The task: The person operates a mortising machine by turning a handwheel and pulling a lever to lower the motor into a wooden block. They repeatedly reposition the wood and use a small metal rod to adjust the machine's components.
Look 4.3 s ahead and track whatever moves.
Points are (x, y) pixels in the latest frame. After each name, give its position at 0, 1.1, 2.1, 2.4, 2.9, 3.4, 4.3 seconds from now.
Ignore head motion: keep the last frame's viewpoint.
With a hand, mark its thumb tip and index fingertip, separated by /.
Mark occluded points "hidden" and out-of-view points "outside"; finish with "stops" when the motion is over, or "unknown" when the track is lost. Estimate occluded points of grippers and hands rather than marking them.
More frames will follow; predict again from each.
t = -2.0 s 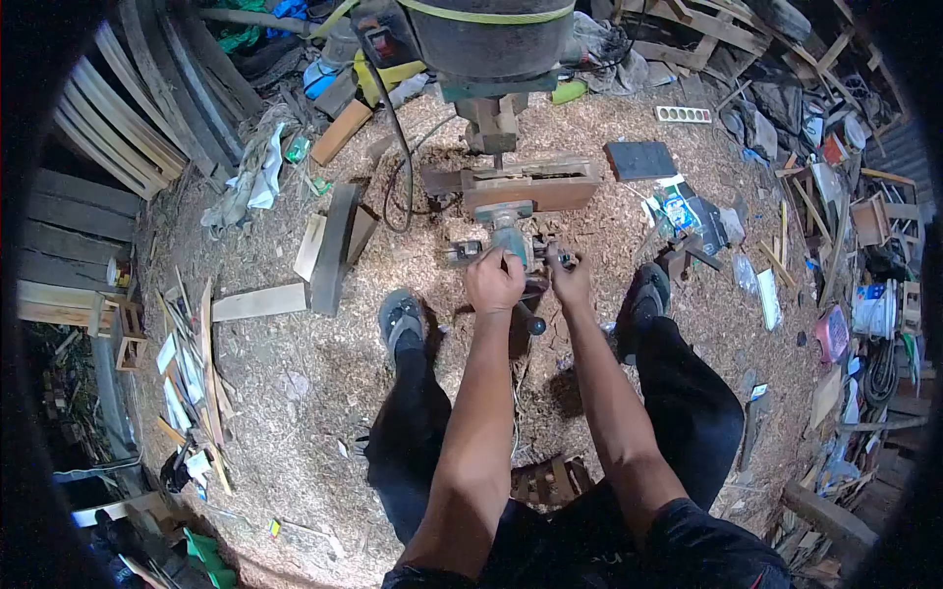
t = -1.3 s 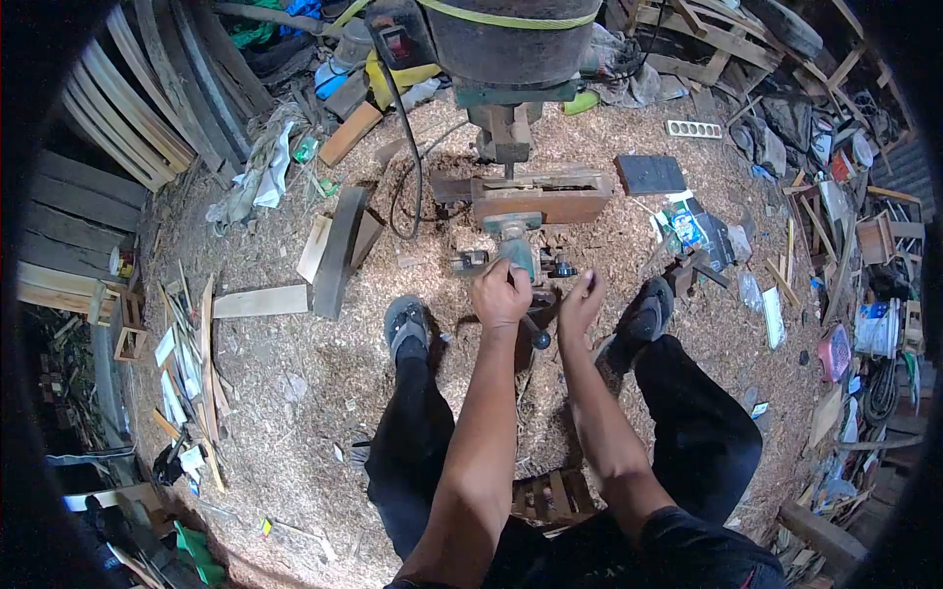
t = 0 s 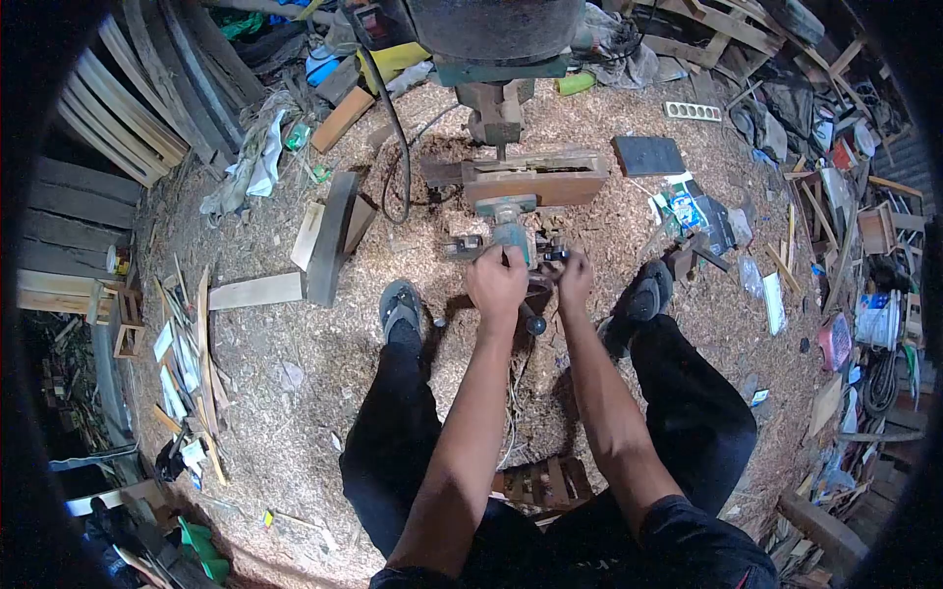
round metal handwheel: (522, 278) (519, 277) (505, 280) (502, 278) (513, 285) stops
grey mortiser motor head: (495, 29) (495, 29) (495, 29) (495, 29) (495, 29) (495, 29) outside
left hand: (511, 247)/(507, 257) (506, 246)/(503, 251) (474, 257)/(483, 264) (471, 255)/(485, 262) (351, 91)/(291, 59) (334, 35)/(315, 2) unknown
right hand: (578, 247)/(564, 251) (575, 254)/(574, 258) (504, 262)/(516, 282) (506, 261)/(515, 281) (517, 138)/(539, 103) outside unknown

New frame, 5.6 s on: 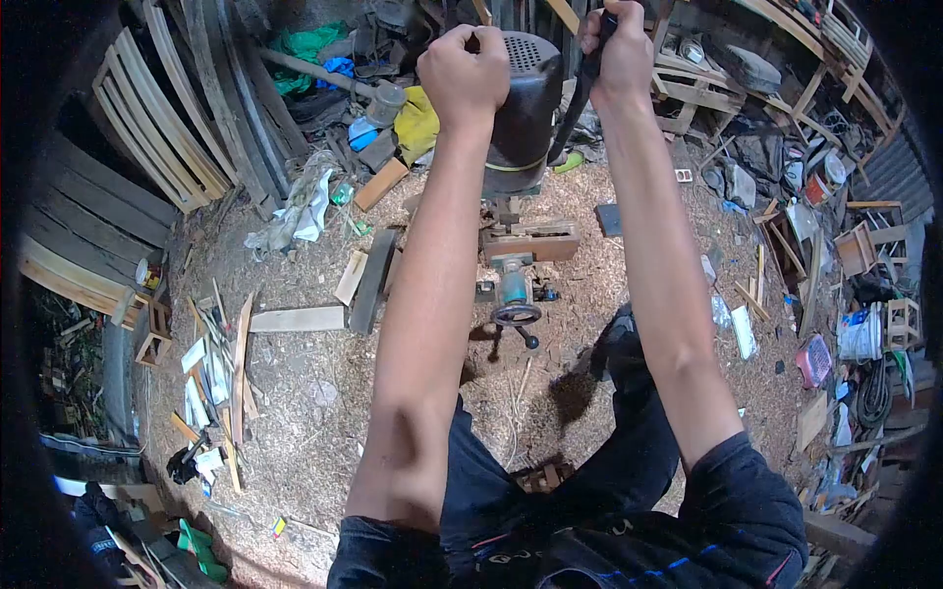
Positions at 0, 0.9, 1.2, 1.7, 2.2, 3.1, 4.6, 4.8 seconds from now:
green feed lever with black grip: (582, 88) (586, 236) (607, 135) (564, 71) (555, 90) (555, 90) (572, 257) (576, 243)
grey mortiser motor head: (519, 110) (522, 133) (527, 119) (518, 98) (512, 109) (521, 102) (508, 130) (508, 130)
left hand: (488, 31)/(489, 37) (488, 50)/(485, 57) (483, 33)/(480, 43) (483, 15)/(488, 31) (480, 16)/(485, 35) (479, 23)/(486, 32) (482, 183)/(457, 155) (507, 295)/(494, 268)
right hand: outside/(593, 6) (627, 263)/(608, 275) (627, 40)/(597, 67) outside (518, 338)/(545, 299) (558, 245)/(565, 232) (586, 341)/(594, 313) (583, 309)/(592, 305)

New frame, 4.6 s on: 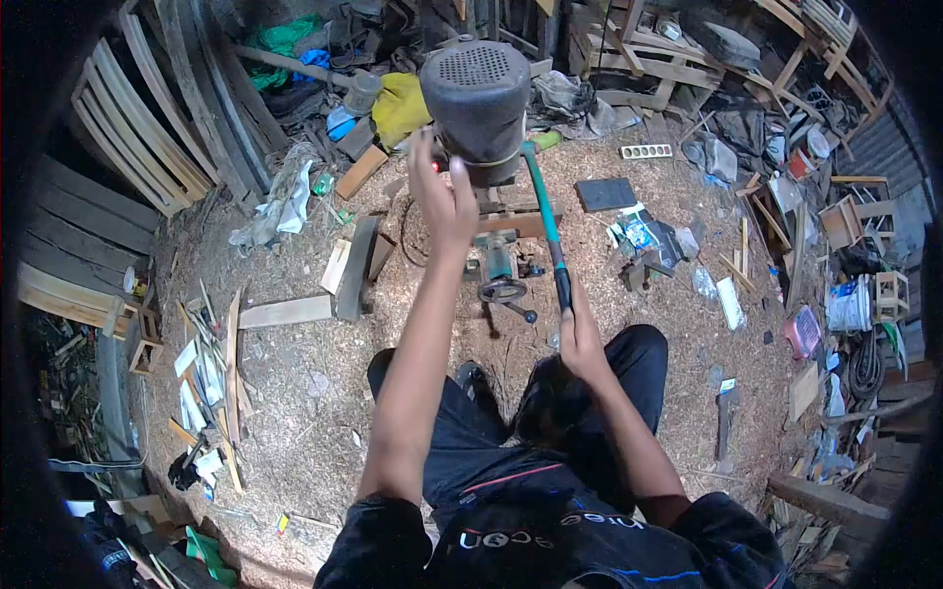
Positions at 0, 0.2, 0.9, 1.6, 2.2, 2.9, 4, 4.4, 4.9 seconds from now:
green feed lever with black grip: (550, 228) (552, 214) (545, 234) (537, 82) (537, 82) (537, 82) (550, 64) (547, 132) (550, 191)
grey mortiser motor head: (477, 106) (477, 106) (477, 106) (477, 106) (477, 106) (477, 106) (493, 79) (491, 89) (492, 98)
left hand: (456, 159)/(431, 133) (488, 270)/(474, 244) (509, 318)/(490, 273) (508, 320)/(490, 273) (500, 321)/(492, 276) (505, 311)/(491, 273) (475, 40)/(483, 31) (475, 52)/(484, 43) (477, 59)/(483, 59)
right hand: (568, 310)/(575, 283) (563, 279)/(572, 275) (551, 300)/(564, 281) (565, 141)/(571, 129) (522, 316)/(528, 313) (542, 298)/(548, 284) outside/(555, 7) (611, 148)/(588, 165) (586, 177)/(579, 231)

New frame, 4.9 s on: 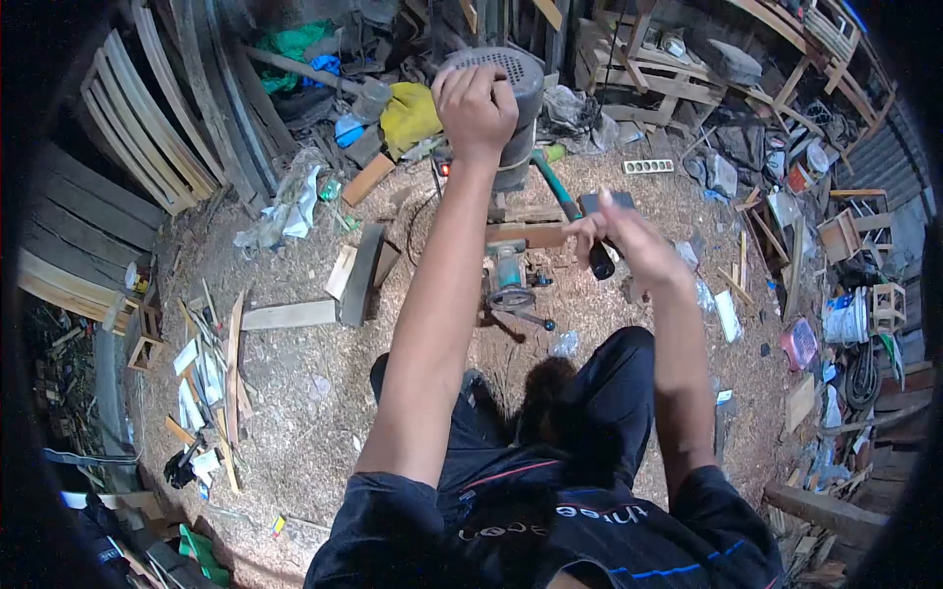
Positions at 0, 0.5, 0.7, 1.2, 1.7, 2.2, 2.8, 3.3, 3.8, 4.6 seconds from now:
green feed lever with black grip: (569, 209) (544, 229) (538, 228) (559, 95) (560, 2) outside (555, 82) (555, 82) (555, 82) outside
grey mortiser motor head: (507, 115) (508, 125) (506, 129) (507, 103) (501, 95) (502, 84) (486, 94) (486, 94) (486, 94) (507, 96)
left hand: (497, 78)/(502, 78) (498, 97)/(503, 96) (496, 104)/(501, 101) (495, 63)/(500, 65) (492, 45)/(502, 44) (490, 34)/(502, 31) (501, 302)/(488, 269) (513, 330)/(497, 288) (450, 206)/(454, 200) (502, 9)/(491, 6)
right hand: (596, 195)/(587, 244) (552, 309)/(568, 276) (542, 305)/(557, 280) (592, 71)/(593, 51) (543, 14)/(548, 18) (527, 25)/(533, 30) (534, 352)/(546, 322) (538, 360)/(549, 322) (576, 227)/(590, 210) outside

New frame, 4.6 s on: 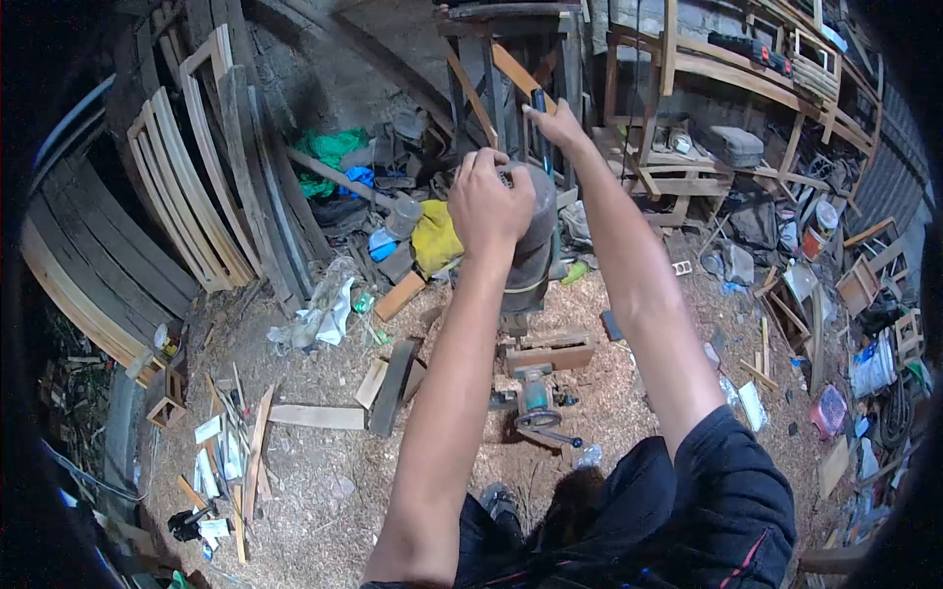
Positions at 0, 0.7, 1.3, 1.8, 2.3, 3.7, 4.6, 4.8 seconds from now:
green feed lever with black grip: (542, 133) (559, 219) (565, 264) (560, 277) (558, 287) (568, 345) (568, 352) (568, 307)
grey mortiser motor head: (526, 233) (529, 245) stops
left hand: (512, 167)/(503, 162) (516, 191)/(515, 194) (516, 200)/(510, 203) (516, 204)/(511, 205) (516, 207)/(510, 205) (519, 219)/(513, 219) (517, 218)/(511, 221) (515, 205)/(510, 206)
right hand: (519, 107)/(556, 96) (563, 93)/(551, 116) (591, 139)/(577, 170) (596, 158)/(581, 189) (603, 170)/(588, 202) (628, 313)/(602, 335) (612, 351)/(601, 373) (616, 217)/(586, 238)

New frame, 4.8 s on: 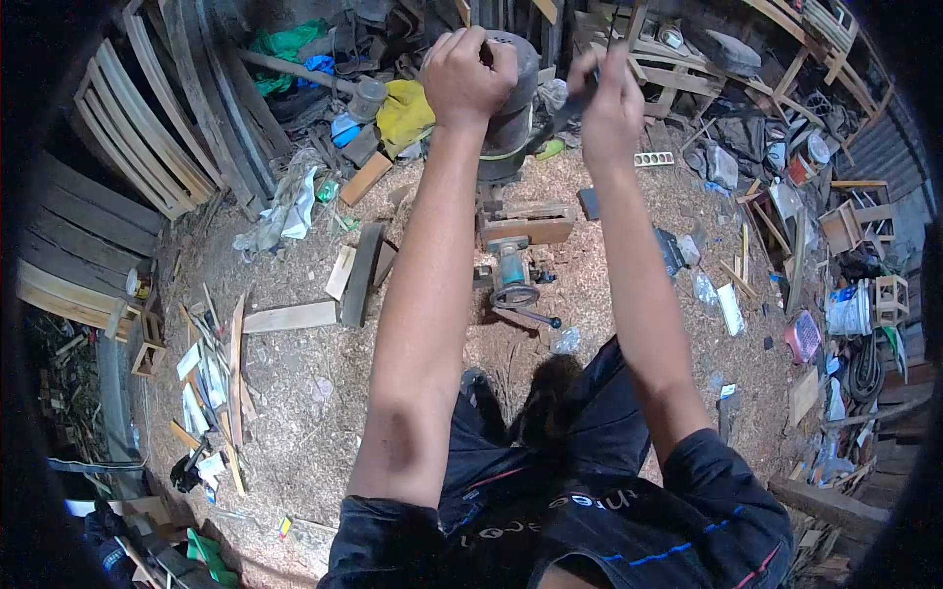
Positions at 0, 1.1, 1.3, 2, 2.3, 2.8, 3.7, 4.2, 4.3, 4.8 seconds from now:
green feed lever with black grip: (572, 106) (566, 198) (563, 196) (561, 112) (560, 80) (560, 87) (558, 226) (546, 232) (548, 221) (555, 78)
left hand: (494, 41)/(488, 44) (497, 58)/(490, 61) (500, 61)/(493, 62) (494, 39)/(486, 41) (495, 34)/(486, 38) (493, 36)/(486, 42) (501, 58)/(494, 64) (498, 75)/(492, 75) (497, 69)/(491, 68) (500, 31)/(490, 35)
right hand: (615, 51)/(578, 76) (597, 242)/(592, 252) (588, 253)/(587, 262) (603, 56)/(579, 72) outside/(554, 14) (544, 62)/(584, 64) (563, 269)/(569, 271) (547, 300)/(557, 282) (552, 273)/(566, 250) (563, 26)/(572, 8)

